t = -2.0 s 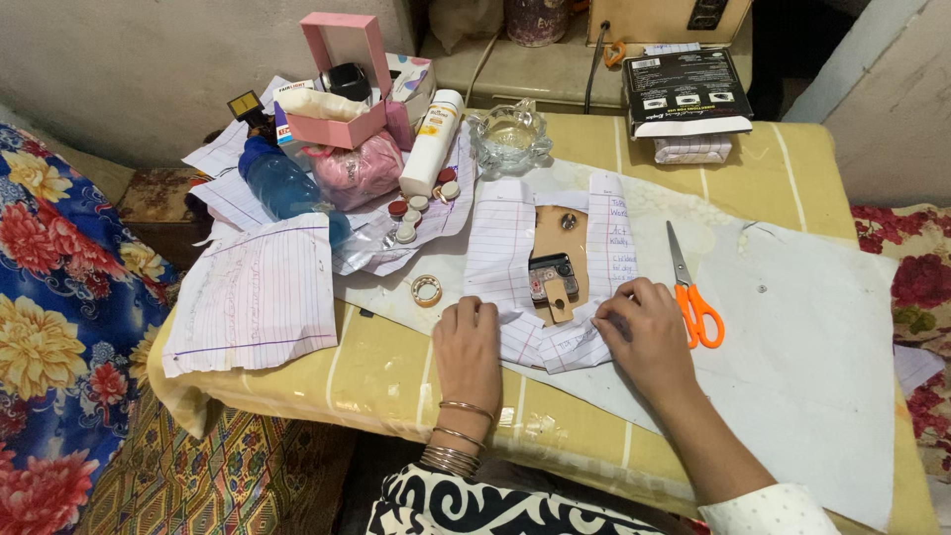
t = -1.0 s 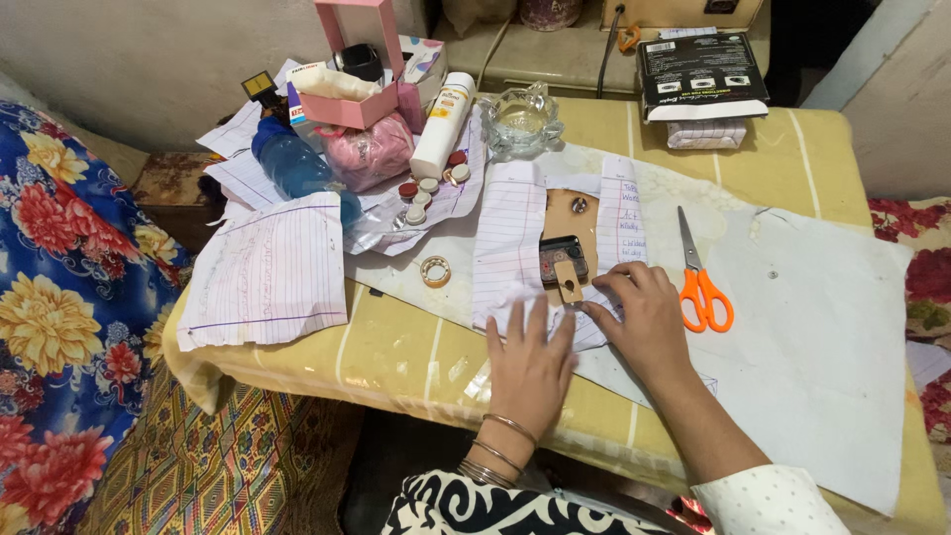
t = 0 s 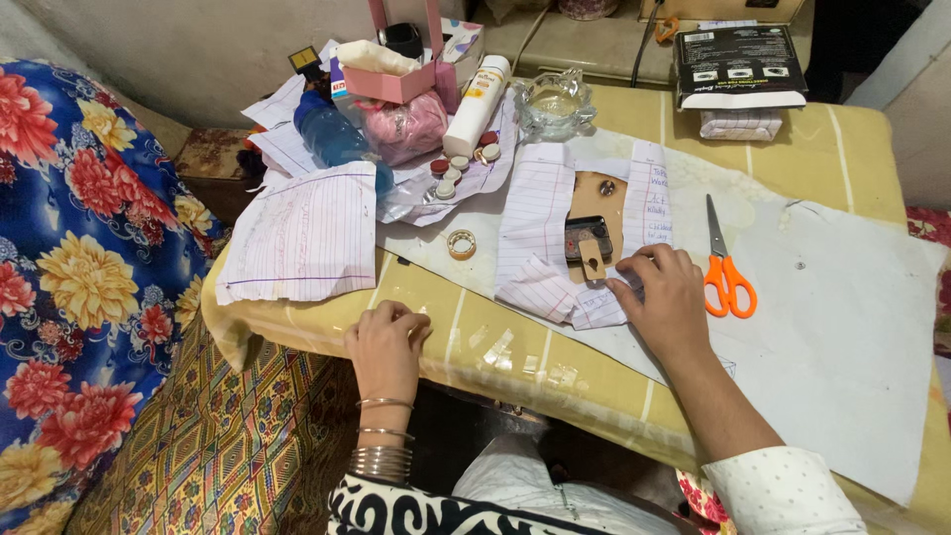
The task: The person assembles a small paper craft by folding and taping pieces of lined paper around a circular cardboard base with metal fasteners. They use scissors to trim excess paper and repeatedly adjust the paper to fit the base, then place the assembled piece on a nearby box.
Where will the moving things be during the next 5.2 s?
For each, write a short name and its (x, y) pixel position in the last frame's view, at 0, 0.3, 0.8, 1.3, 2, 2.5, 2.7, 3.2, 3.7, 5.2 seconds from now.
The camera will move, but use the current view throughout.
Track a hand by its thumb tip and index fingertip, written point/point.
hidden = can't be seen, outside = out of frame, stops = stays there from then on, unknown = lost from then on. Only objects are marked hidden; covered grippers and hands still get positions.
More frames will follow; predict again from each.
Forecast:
lined paper wrapped around a cardboard base: (584, 235) (584, 235) (586, 234) (590, 234) (588, 226) (591, 214) (588, 221) (592, 219) (599, 219) (592, 239)
left hand: (428, 328)/(423, 322) (427, 323)/(420, 317) (422, 322)/(421, 319) (428, 359)/(428, 359) (579, 281)/(579, 281) (632, 235)/(632, 226) (629, 226)/(629, 219) (637, 231)/(637, 224) (632, 205)/(645, 191) (501, 380)/(503, 370)
right hand: (609, 286)/(622, 271) (609, 285)/(622, 271) (611, 284)/(623, 270) (615, 285)/(624, 281) (642, 277)/(639, 258) (644, 277)/(652, 255) (654, 269)/(653, 251) (639, 277)/(639, 268) (636, 273)/(635, 258) (543, 367)/(545, 360)

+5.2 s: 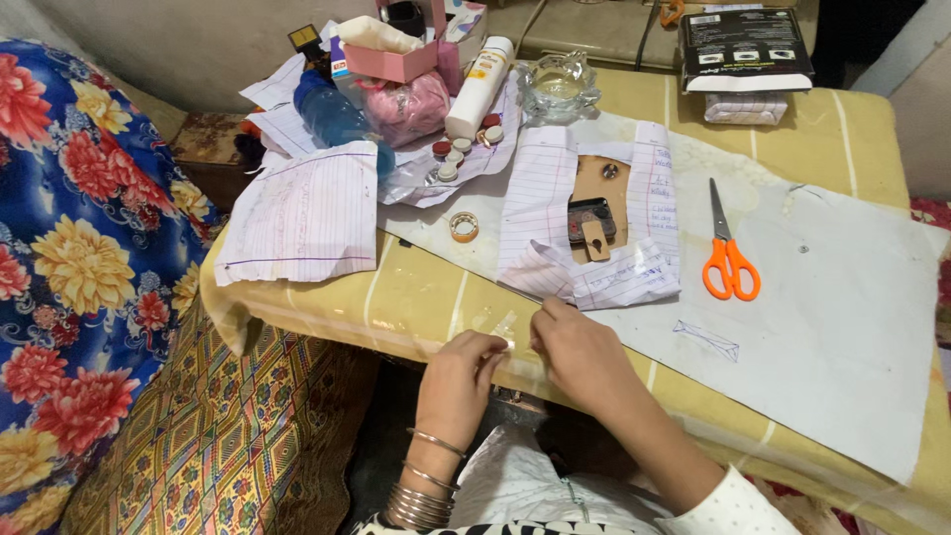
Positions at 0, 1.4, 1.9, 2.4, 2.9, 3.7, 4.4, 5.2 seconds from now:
left hand: (499, 356)/(501, 346) (528, 299)/(522, 274) (552, 307)/(539, 255) (540, 266)/(539, 247) (541, 254)/(524, 243) (537, 270)/(539, 245) (531, 269)/(545, 255) (527, 273)/(544, 256)
right hand: (540, 344)/(542, 337) (626, 212)/(627, 210) (587, 204)/(590, 217) (549, 243)/(563, 226) (548, 242)/(559, 228) (550, 239)/(550, 214) (545, 241)/(548, 211) (547, 213)/(535, 195)

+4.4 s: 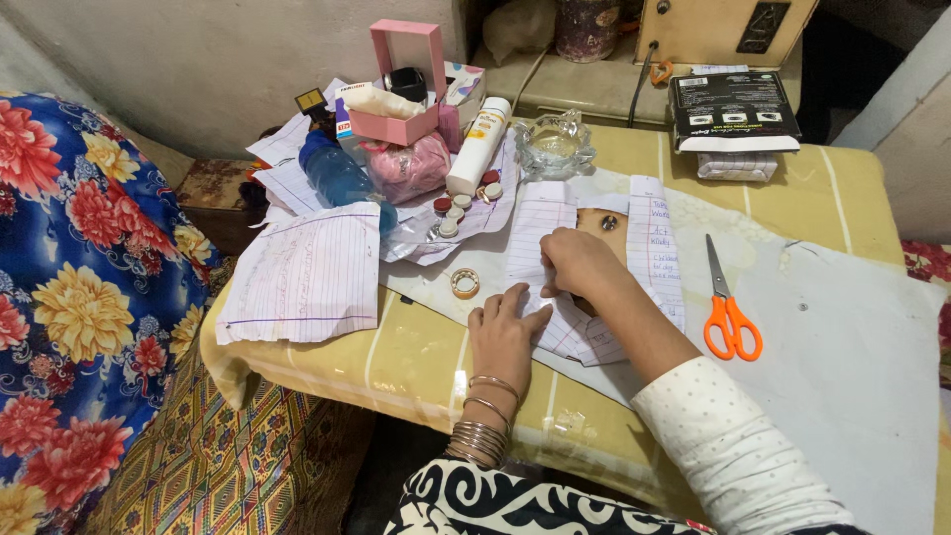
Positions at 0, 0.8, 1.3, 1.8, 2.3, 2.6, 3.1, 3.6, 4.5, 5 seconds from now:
lined paper wrapped around a cardboard base: (593, 270) (590, 271) (584, 271) (592, 282) (593, 287) (590, 291) (590, 302) (591, 305) (589, 301) (592, 292)
left hand: (536, 326)/(549, 312) (531, 330)/(548, 313) (521, 269)/(517, 246) (547, 225)/(539, 205) (542, 228)/(558, 219) (547, 250)/(557, 223) (570, 234)/(555, 218) (578, 234)/(575, 222) (565, 246)/(572, 229) (544, 240)/(555, 219)
right hand: (549, 295)/(552, 265) (550, 268)/(538, 250) (630, 212)/(638, 196) (641, 223)/(640, 211) (644, 233)/(629, 218) (623, 249)/(622, 233) (591, 227)/(604, 199) (592, 233)/(595, 222) (600, 245)/(597, 222) (602, 241)/(597, 224)

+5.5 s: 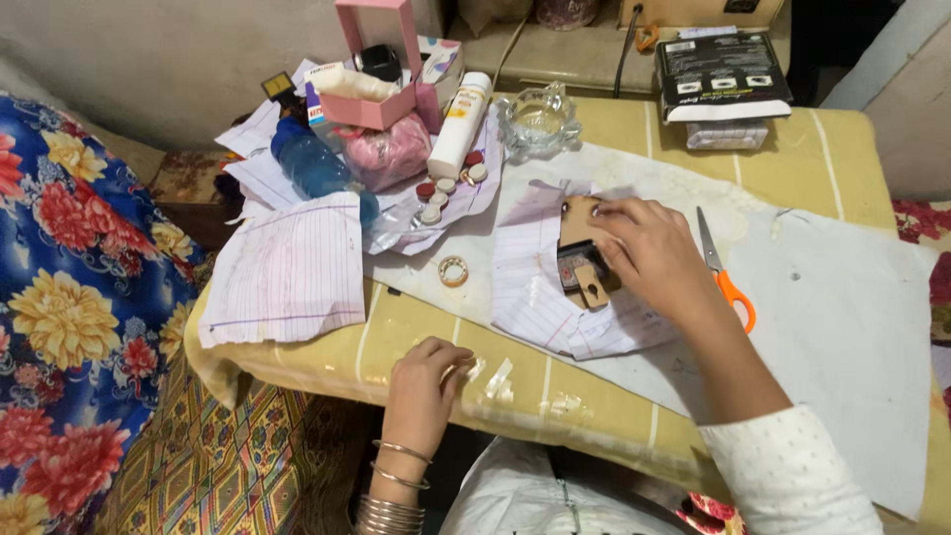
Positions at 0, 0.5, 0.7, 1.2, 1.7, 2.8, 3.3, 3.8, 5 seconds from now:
left hand: (465, 368)/(467, 355) (499, 398)/(499, 386) (518, 410)/(518, 399) (538, 409)/(530, 400) (536, 404)/(530, 399) (540, 414)/(536, 409) (541, 424)/(532, 418) (536, 330)/(536, 331) (530, 234)/(542, 225)
right hand: (602, 241)/(595, 223) (567, 397)/(573, 388) (558, 397)/(562, 388) (553, 394)/(556, 387) (555, 393)/(556, 386) (555, 391)/(560, 386) (561, 398)/(560, 388) (568, 352)/(562, 334) (624, 238)/(611, 191)

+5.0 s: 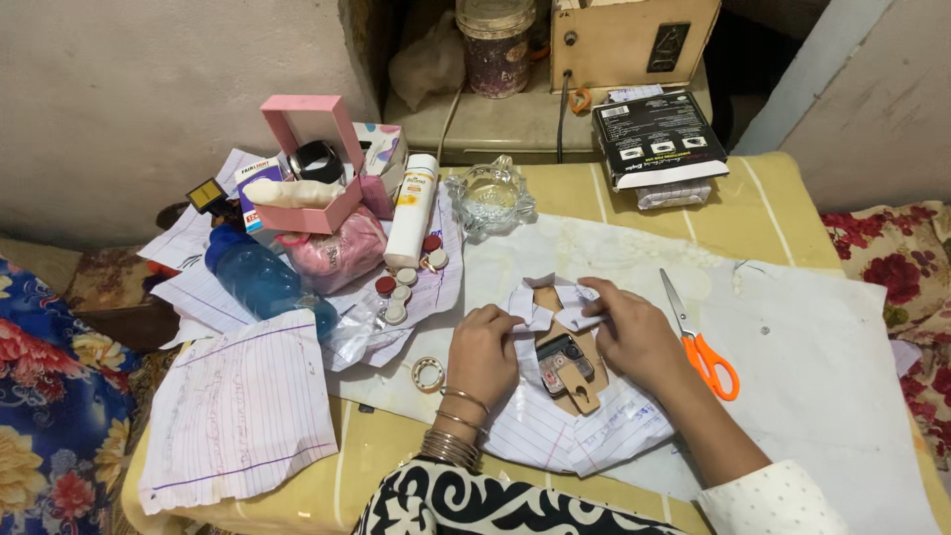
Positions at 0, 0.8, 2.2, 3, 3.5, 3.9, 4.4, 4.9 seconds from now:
left hand: (508, 336)/(519, 326) (493, 327)/(487, 308) (498, 359)/(509, 323) (515, 369)/(521, 327) (516, 369)/(518, 317) stops
right hand: (605, 329)/(584, 283) (582, 336)/(601, 257) (543, 329)/(542, 286) (526, 322)/(550, 320) (526, 324)/(555, 315) (534, 326)/(568, 320) (546, 327)/(572, 312) (558, 330)/(579, 304)

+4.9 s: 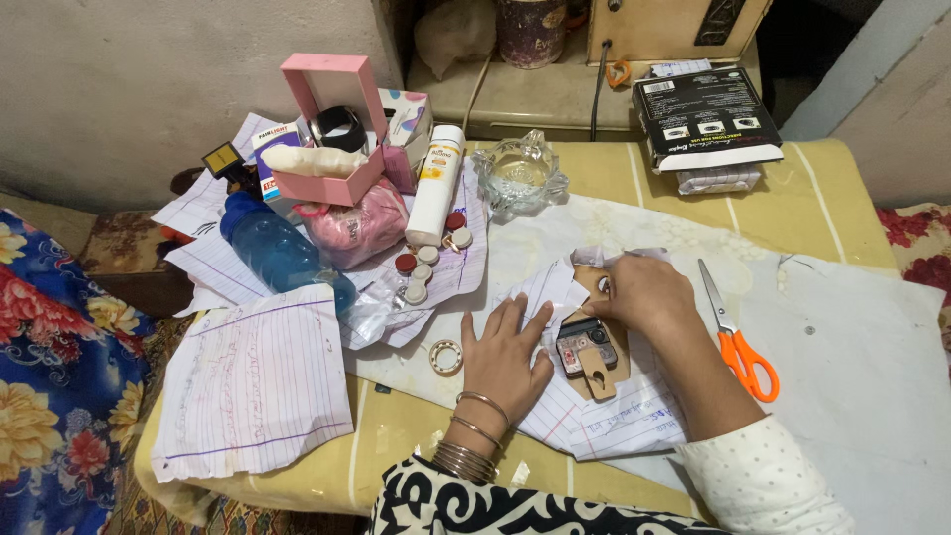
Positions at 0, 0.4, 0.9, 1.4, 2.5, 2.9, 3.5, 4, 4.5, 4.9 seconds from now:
lined paper wrapped around a cardboard base: (588, 354) (585, 358) (591, 363) (596, 381) (620, 409) stops
small roll of clear tape: (446, 357) (446, 357) (446, 357) (446, 357) (504, 374) (463, 369) (514, 397) (565, 426) (571, 450) (575, 470)
left hand: (544, 354)/(547, 303) (539, 357)/(548, 309) (538, 360)/(547, 313) (498, 394)/(491, 364) (494, 412)/(513, 387) (474, 405)/(464, 391) (503, 417)/(472, 372) (568, 408)/(561, 339) (592, 429)/(582, 370) (589, 439)/(596, 393)
right hand: (589, 316)/(612, 289) (594, 303)/(600, 289) (598, 325)/(574, 319) (638, 325)/(616, 307) (568, 422)/(567, 395) (578, 425)/(576, 416) (574, 401)/(578, 388) (610, 416)/(549, 385) (696, 351)/(715, 348) (727, 409)/(767, 413)

